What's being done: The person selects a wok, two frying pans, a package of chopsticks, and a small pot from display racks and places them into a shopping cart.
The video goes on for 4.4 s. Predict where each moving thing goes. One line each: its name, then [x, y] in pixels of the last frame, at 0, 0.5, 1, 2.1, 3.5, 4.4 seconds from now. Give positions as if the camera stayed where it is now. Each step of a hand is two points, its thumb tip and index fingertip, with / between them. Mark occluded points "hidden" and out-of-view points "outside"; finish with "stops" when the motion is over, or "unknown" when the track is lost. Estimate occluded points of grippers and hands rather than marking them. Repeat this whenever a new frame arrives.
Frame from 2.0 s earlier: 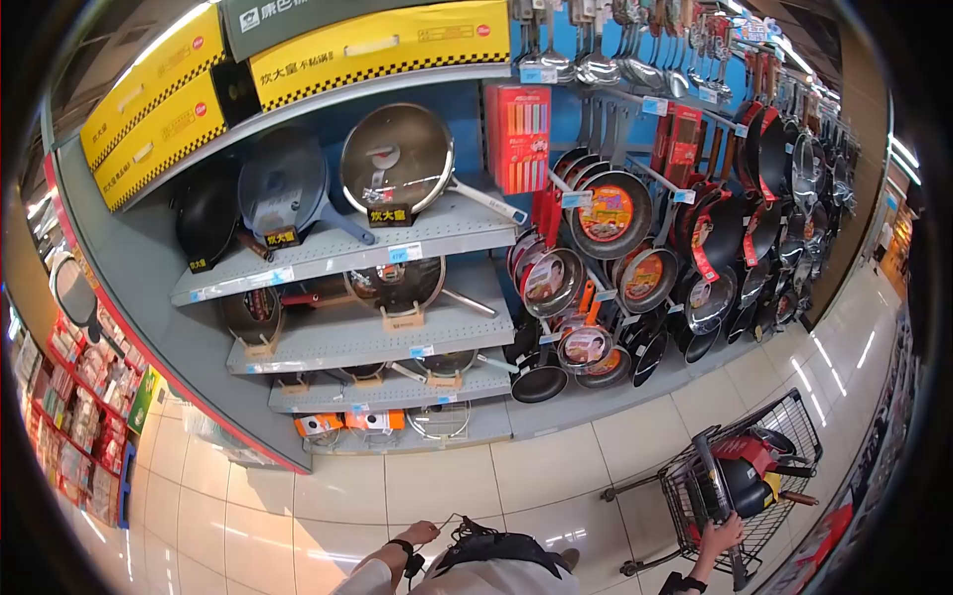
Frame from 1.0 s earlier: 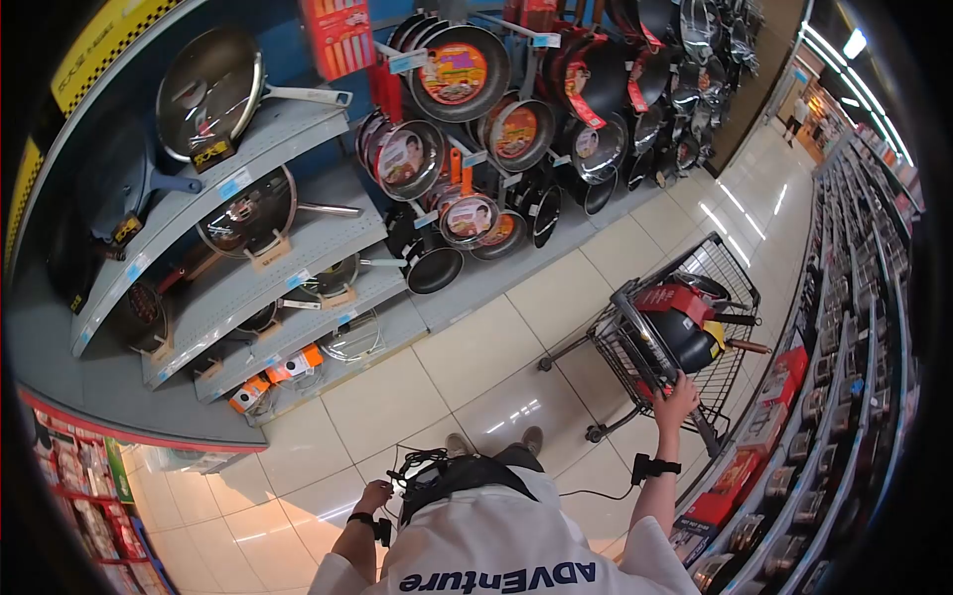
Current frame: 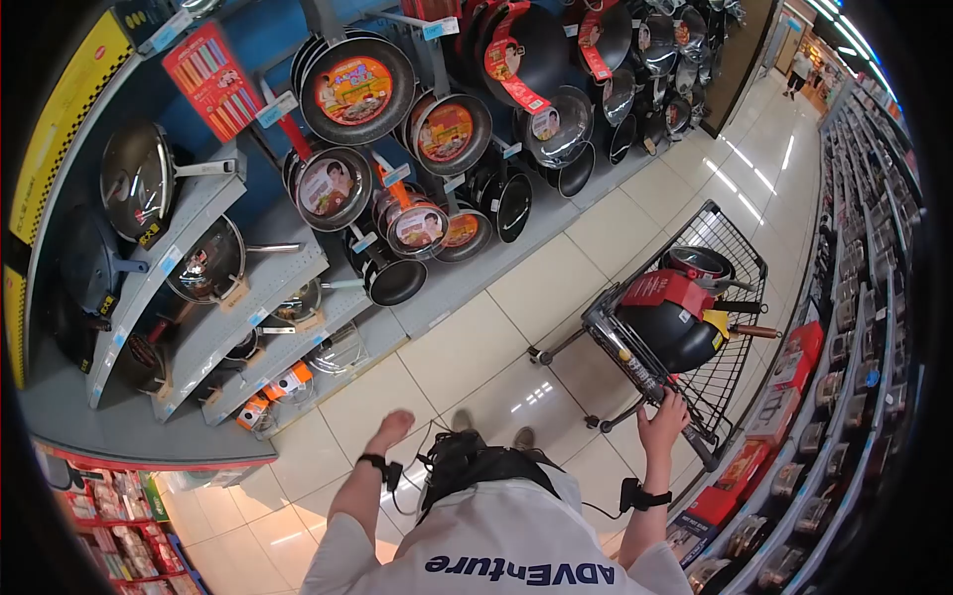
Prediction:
wire shopping cart: [677, 327] [673, 297] [668, 289] [669, 286] [709, 306] [709, 306]
small pot with orange handle: [418, 226] [420, 223] [424, 223] [472, 246] [659, 194] [738, 217]
left hand: [414, 418]/[413, 419] [413, 215]/[397, 208] [407, 198]/[407, 199] [448, 191]/[449, 195] [582, 205]/[582, 220] [668, 261]/[667, 259]
right hand: [642, 409]/[669, 388] [634, 364]/[645, 357] [641, 368]/[647, 365] [632, 373]/[647, 352] [697, 216]/[687, 227] [732, 246]/[723, 252]

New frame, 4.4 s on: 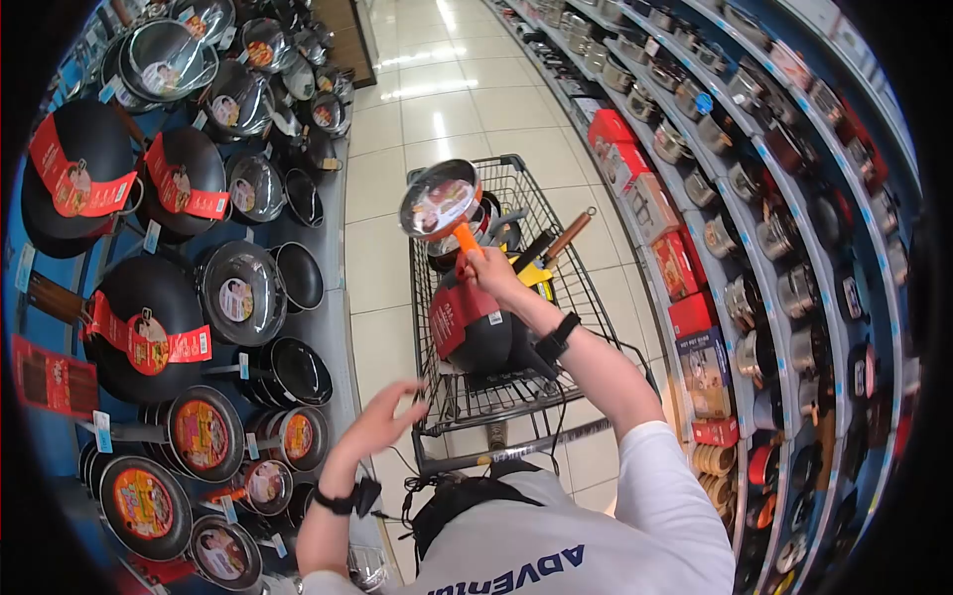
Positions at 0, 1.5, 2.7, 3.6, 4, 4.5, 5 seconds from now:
wire shopping cart: [503, 305] [493, 317] [503, 327] [503, 270] [493, 238] [482, 201] [477, 172]
small pot with orange handle: [442, 202] [459, 236] stops
left hand: [426, 405]/[424, 384] [428, 473]/[435, 452] [468, 463]/[461, 458] [481, 412]/[473, 406] [474, 356]/[467, 352] [457, 294]/[450, 292] [455, 241]/[449, 240]
right hand: [466, 250]/[465, 265] [466, 297]/[463, 289] [624, 407]/[628, 400] [632, 345]/[632, 341] [621, 296]/[620, 291] [597, 243]/[596, 239] [585, 202]/[585, 198]

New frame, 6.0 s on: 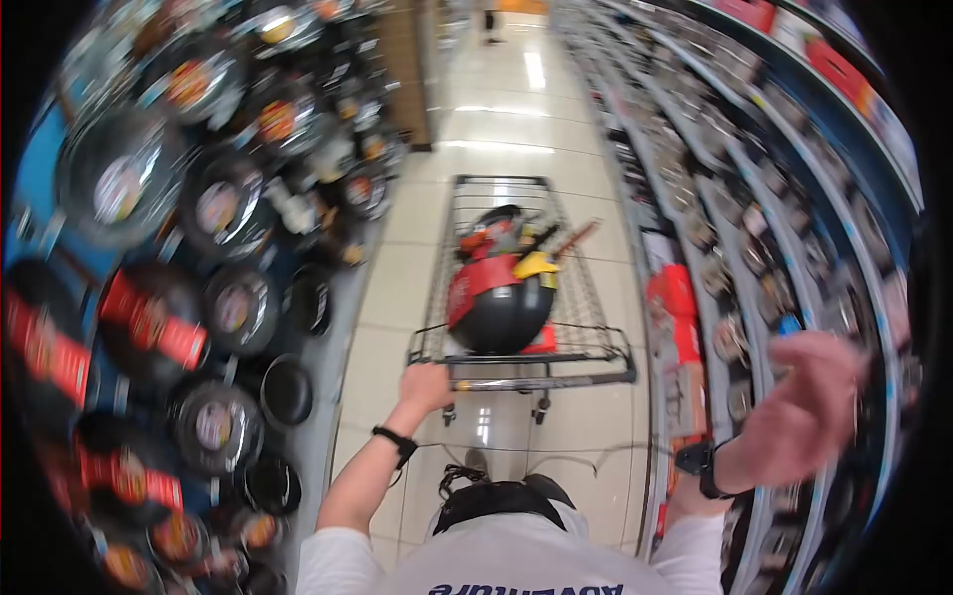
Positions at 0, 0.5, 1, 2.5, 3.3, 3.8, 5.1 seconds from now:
wire shopping cart: [511, 290] [544, 234] [546, 196] hidden [561, 160] [557, 206] [461, 522]
left hand: [448, 391]/[442, 386] [455, 320]/[449, 316] [460, 290]/[455, 287] unknown
right hand: [764, 410]/[792, 367] [884, 276]/[905, 247] [821, 124]/[835, 116] unknown

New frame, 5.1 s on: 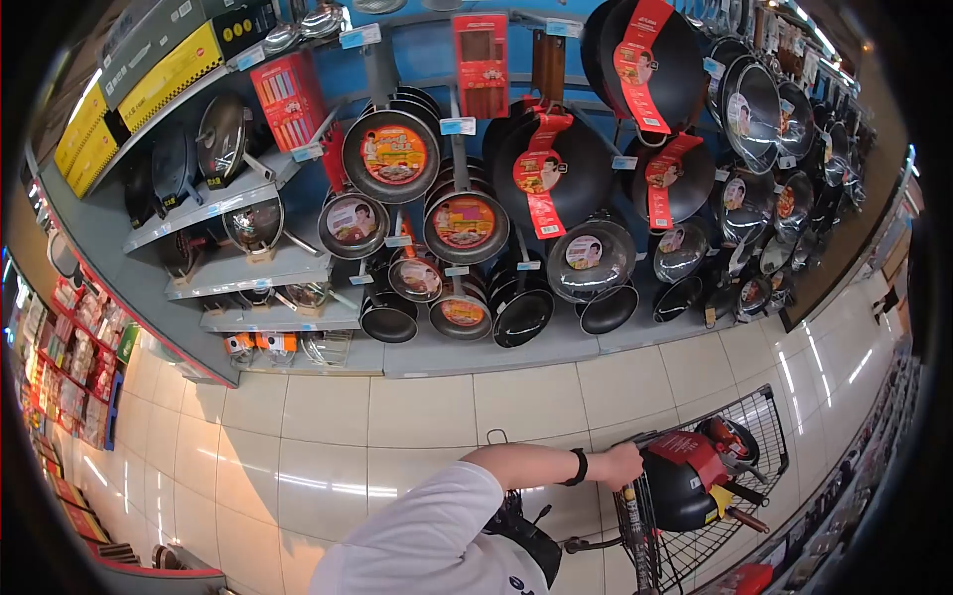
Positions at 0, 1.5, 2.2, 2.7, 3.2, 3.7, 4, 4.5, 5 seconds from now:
wire shopping cart: [697, 483] [413, 546] [326, 517] [311, 471] [235, 307] stops
left hand: [609, 482]/[612, 477] [350, 456]/[354, 453] [294, 434]/[300, 430] [261, 414]/[272, 412] [215, 226]/[220, 208] [266, 112]/[263, 99] [277, 106]/[272, 95] [264, 102]/[266, 98] [253, 117]/[257, 109]
right hand: outside [364, 590]/[366, 593] [303, 562]/[303, 566] [303, 557]/[312, 565] [192, 250]/[200, 233] [286, 103]/[323, 83] [284, 103]/[305, 85] [280, 108]/[297, 87] [264, 122]/[278, 97]

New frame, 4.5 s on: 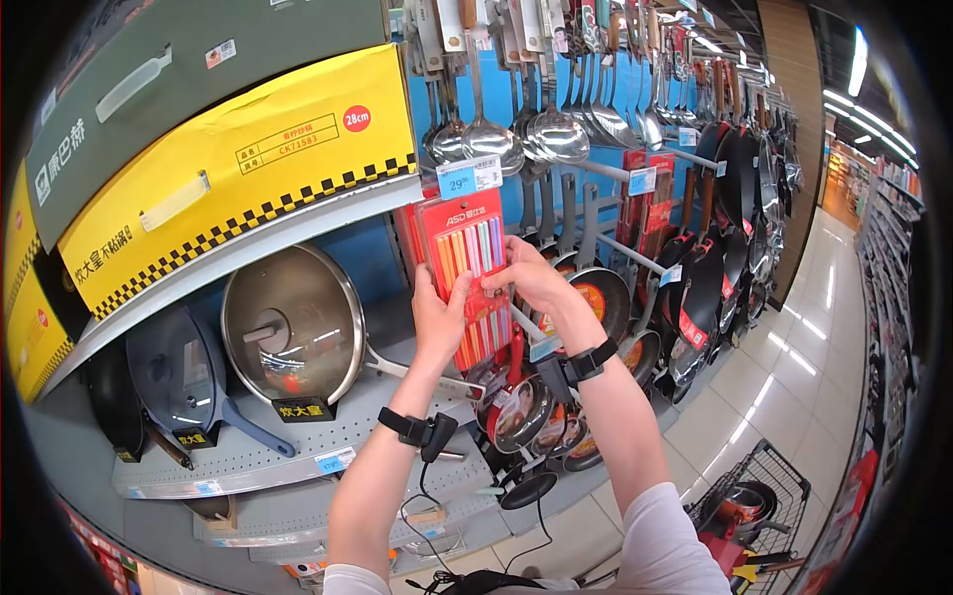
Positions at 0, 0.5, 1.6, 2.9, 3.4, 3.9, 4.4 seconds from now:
wire shopping cart: [744, 521] [744, 521] [744, 521] [735, 584] stops
red package of colorful chopsticks: [468, 275] [498, 291] hidden outside outside outside outside
left hand: [468, 272]/[448, 263] [498, 307]/[475, 289] unknown
right hand: [486, 282]/[487, 244] [518, 314]/[512, 265] unknown

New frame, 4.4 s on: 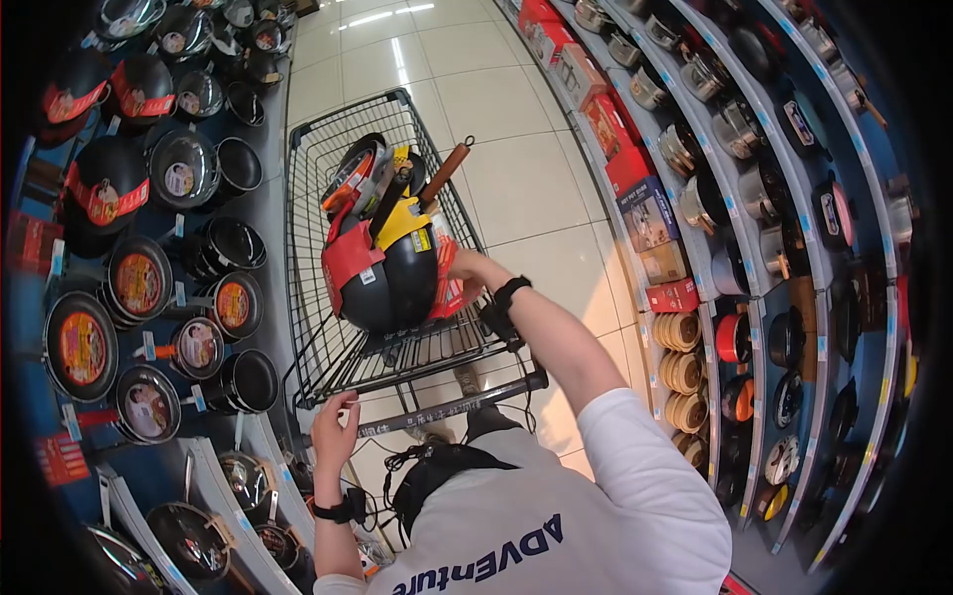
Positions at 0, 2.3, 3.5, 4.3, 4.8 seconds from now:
wire shopping cart: [390, 260] hidden [481, 512] [496, 562] [457, 551]
red package of colorful chopsticks: [448, 283] hidden [536, 521] stops

